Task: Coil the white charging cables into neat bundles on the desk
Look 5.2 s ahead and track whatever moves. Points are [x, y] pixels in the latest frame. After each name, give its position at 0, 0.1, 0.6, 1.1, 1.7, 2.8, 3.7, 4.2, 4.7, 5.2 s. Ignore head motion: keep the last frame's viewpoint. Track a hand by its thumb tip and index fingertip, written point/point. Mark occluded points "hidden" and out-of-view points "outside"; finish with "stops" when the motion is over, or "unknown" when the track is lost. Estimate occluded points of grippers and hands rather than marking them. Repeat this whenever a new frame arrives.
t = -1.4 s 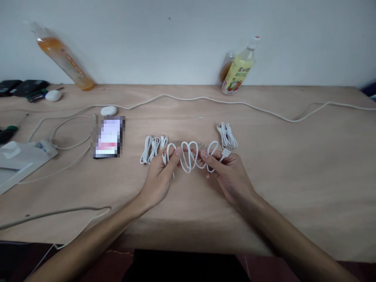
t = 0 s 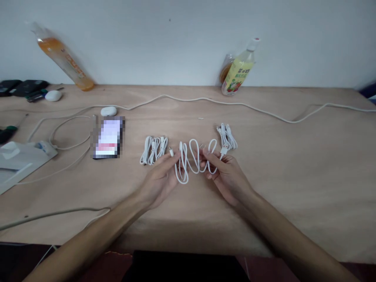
left hand: [186, 152]/[194, 151] [189, 151]/[197, 149] [193, 156]/[198, 146] [187, 155]/[192, 157] [190, 156]/[197, 146] [195, 154]/[199, 143] [203, 173]/[206, 142] [193, 156]/[199, 146] [194, 157]/[197, 145] [198, 160]/[203, 149]
right hand: [201, 149]/[197, 153] [201, 148]/[197, 153] [204, 147]/[201, 152] [207, 143]/[205, 148] [211, 141]/[208, 146] [210, 143]/[199, 152] [206, 146]/[197, 160] [207, 145]/[191, 153] [205, 145]/[193, 155] [199, 149]/[193, 161]

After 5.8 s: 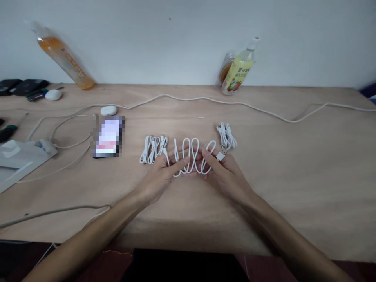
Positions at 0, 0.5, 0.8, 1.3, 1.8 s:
left hand: [197, 158]/[198, 141] [195, 159]/[195, 143] [194, 158]/[197, 145] [190, 156]/[196, 155] [189, 156]/[193, 155]
right hand: [199, 148]/[195, 162] [197, 152]/[194, 165] [196, 151]/[189, 161] [196, 152]/[190, 160] [196, 152]/[187, 155]

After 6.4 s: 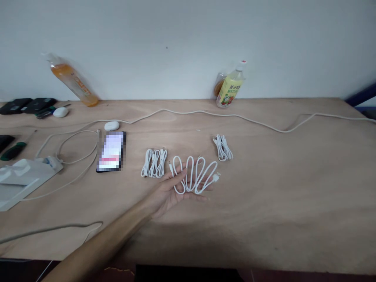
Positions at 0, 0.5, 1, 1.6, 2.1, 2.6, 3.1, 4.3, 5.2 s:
white USB charging cable: [193, 175] [194, 177] [190, 171] [189, 169] stops
left hand: [189, 168]/[202, 159] [189, 171]/[204, 161] [186, 166]/[197, 153] [185, 165]/[189, 151] [182, 161]/[187, 147] [182, 163]/[187, 149] [185, 165]/[190, 151] stops

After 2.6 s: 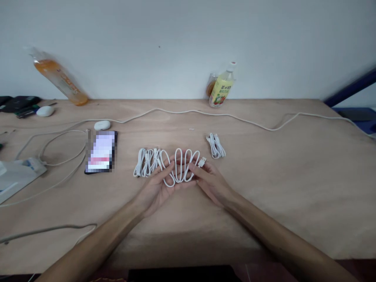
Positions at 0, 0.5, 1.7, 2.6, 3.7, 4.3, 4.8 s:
left hand: [176, 162]/[180, 148] [179, 164]/[184, 150] [178, 161]/[182, 148] [178, 163]/[182, 150] [178, 165]/[183, 162] [186, 171]/[184, 153] [187, 176]/[184, 152]
right hand: [187, 164]/[180, 160] [184, 167]/[178, 155] [187, 165]/[178, 152] [186, 167]/[178, 152] [187, 167]/[178, 151] [187, 167]/[178, 153] [187, 168]/[178, 155]

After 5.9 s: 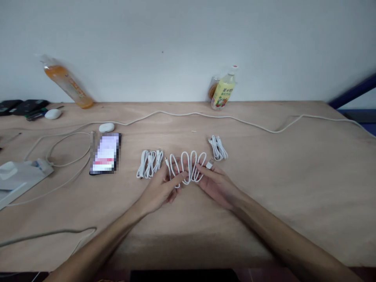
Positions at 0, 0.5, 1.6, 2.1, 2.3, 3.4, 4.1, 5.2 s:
white USB charging cable: [187, 168] [188, 167] [191, 167] [192, 168] [194, 169] [196, 170] [193, 174] [190, 174]
left hand: [191, 175]/[187, 166] [180, 172]/[184, 176] [179, 171]/[182, 179] [193, 179]/[189, 177] [195, 182]/[195, 179] [193, 181]/[200, 164] [198, 184]/[203, 173] [188, 171]/[196, 160]
right hand: [194, 164]/[189, 162] [195, 161]/[190, 160] [196, 161]/[193, 160] [196, 162]/[188, 162] [196, 161]/[188, 163] [188, 170]/[190, 166] [185, 174]/[190, 172] [191, 164]/[195, 175]

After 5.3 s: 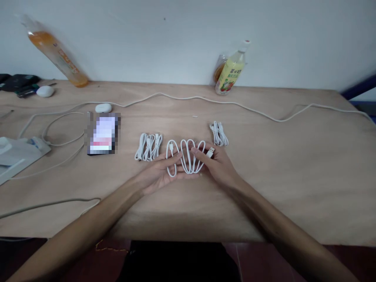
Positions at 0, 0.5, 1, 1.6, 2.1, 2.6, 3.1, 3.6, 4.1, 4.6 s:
left hand: [185, 154]/[194, 143] [184, 152]/[193, 144] [191, 163]/[192, 139] [192, 169]/[193, 141] [191, 171]/[193, 143] [190, 162]/[191, 140] [188, 159]/[192, 142] stops
right hand: [189, 149]/[191, 158] [191, 148]/[200, 165] [190, 151]/[195, 164] [192, 150]/[197, 164] [192, 149]/[195, 163] [189, 152]/[193, 161] [189, 156]/[192, 161] stops

